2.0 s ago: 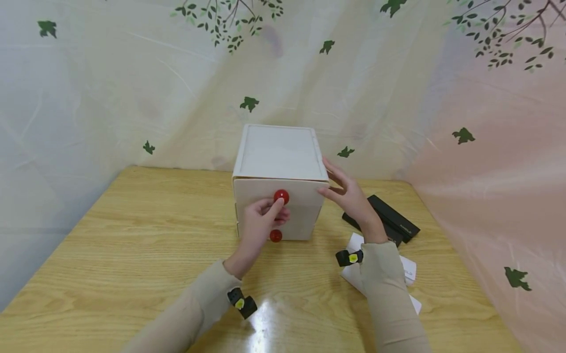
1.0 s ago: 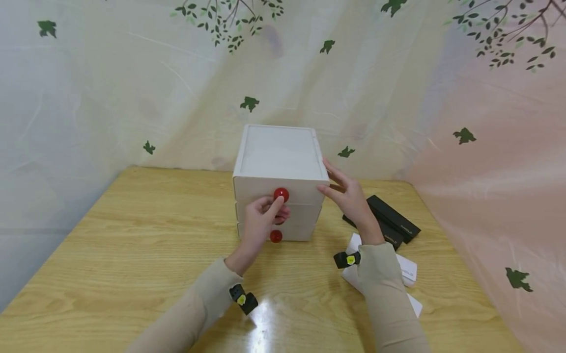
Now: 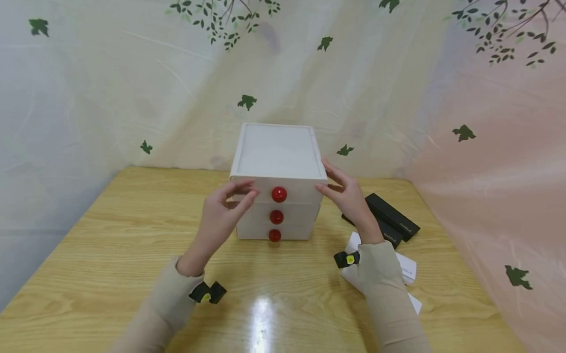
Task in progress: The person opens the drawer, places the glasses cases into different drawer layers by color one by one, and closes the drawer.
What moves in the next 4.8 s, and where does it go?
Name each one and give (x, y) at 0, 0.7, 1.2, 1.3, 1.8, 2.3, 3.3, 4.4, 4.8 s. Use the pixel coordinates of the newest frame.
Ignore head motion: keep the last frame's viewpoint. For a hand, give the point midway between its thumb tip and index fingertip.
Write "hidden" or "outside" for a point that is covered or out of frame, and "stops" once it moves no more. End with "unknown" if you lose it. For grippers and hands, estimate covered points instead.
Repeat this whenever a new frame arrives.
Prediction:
white drawer with red knob: (278, 215) (278, 215) (278, 215) (278, 215) (278, 215) (278, 215) (278, 215) (264, 210) (265, 209)
left hand: (258, 190) (237, 168) (237, 169) (239, 170) (242, 170) stops
right hand: (319, 170) (319, 170) (319, 170) (319, 170) (320, 172) (326, 187) (295, 218) (276, 218) (275, 216)

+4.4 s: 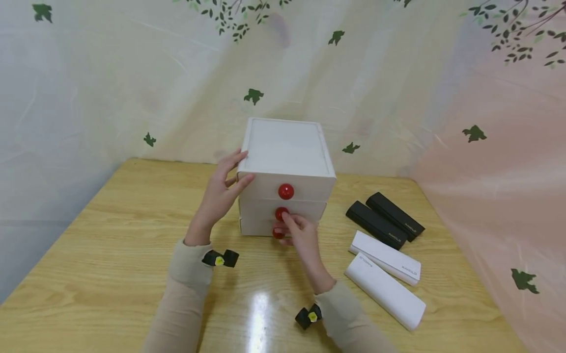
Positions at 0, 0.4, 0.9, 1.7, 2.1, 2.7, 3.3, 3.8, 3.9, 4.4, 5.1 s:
white drawer with red knob: (282, 211) (282, 211) (282, 212) (283, 218) (282, 223) (282, 229) (282, 239) (281, 248) (281, 250) (280, 261) (280, 272)
right hand: (282, 216) (280, 213) (280, 214) (281, 222) (281, 226) (281, 234) (280, 245) (279, 256) (278, 258) (278, 269) (276, 283)

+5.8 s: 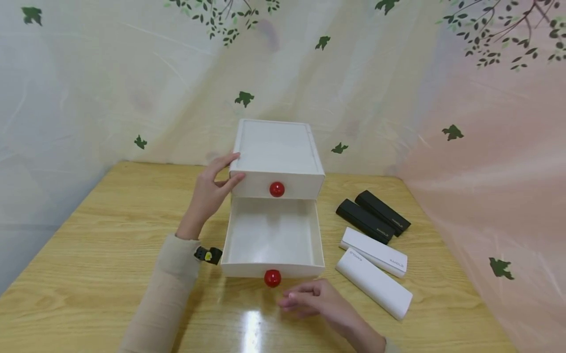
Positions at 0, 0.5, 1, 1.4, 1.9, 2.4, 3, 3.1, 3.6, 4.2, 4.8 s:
white glasses case: (374, 282) (374, 282) (374, 282) (374, 282) (373, 281) (372, 274) (369, 242) (365, 240) (336, 232) (297, 227) (275, 224)
right hand: (287, 295) (321, 287) (350, 273) (364, 279) (369, 281) (369, 273) (368, 245) (365, 243) (338, 235) (298, 231) (277, 229)

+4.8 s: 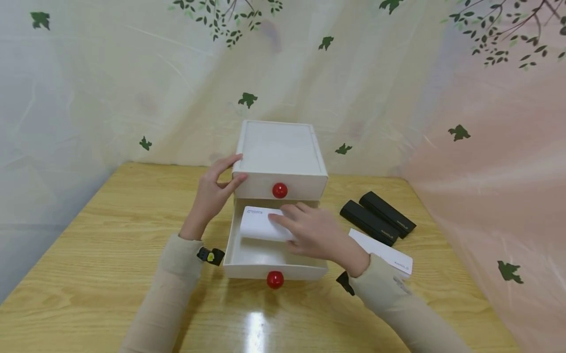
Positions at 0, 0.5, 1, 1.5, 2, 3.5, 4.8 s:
right hand: (280, 230) (276, 233) (276, 221) (277, 217) (287, 222) (365, 246) (372, 253)

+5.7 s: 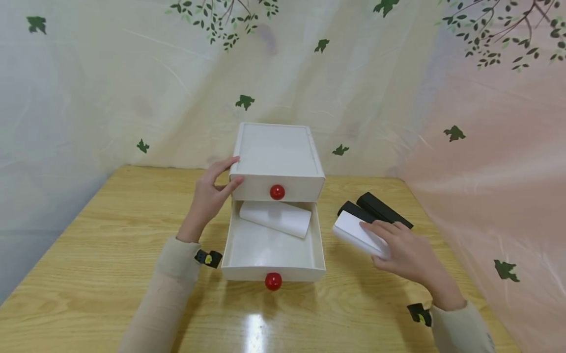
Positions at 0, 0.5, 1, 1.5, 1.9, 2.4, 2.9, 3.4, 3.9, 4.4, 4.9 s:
white glasses case: (371, 240) (349, 231) (301, 229) (276, 231) (267, 236) stops
right hand: (369, 240) (349, 232) (303, 233) (277, 235) (267, 240) (268, 242) (267, 243) (267, 246) (273, 241) (279, 266) (277, 302)

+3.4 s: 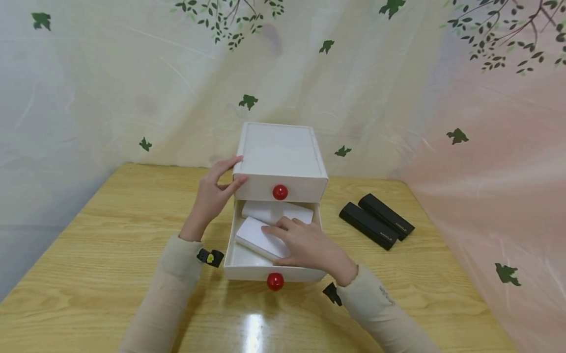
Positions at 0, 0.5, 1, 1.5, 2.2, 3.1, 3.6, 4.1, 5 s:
white drawer with red knob: (276, 273) (276, 273) (276, 273) (276, 273) (276, 273) (276, 269) (279, 260) (277, 244) (277, 219)
right hand: (270, 247) (276, 241) (283, 267) (280, 303) (279, 291) (275, 283) (278, 269) (276, 253) (278, 226)

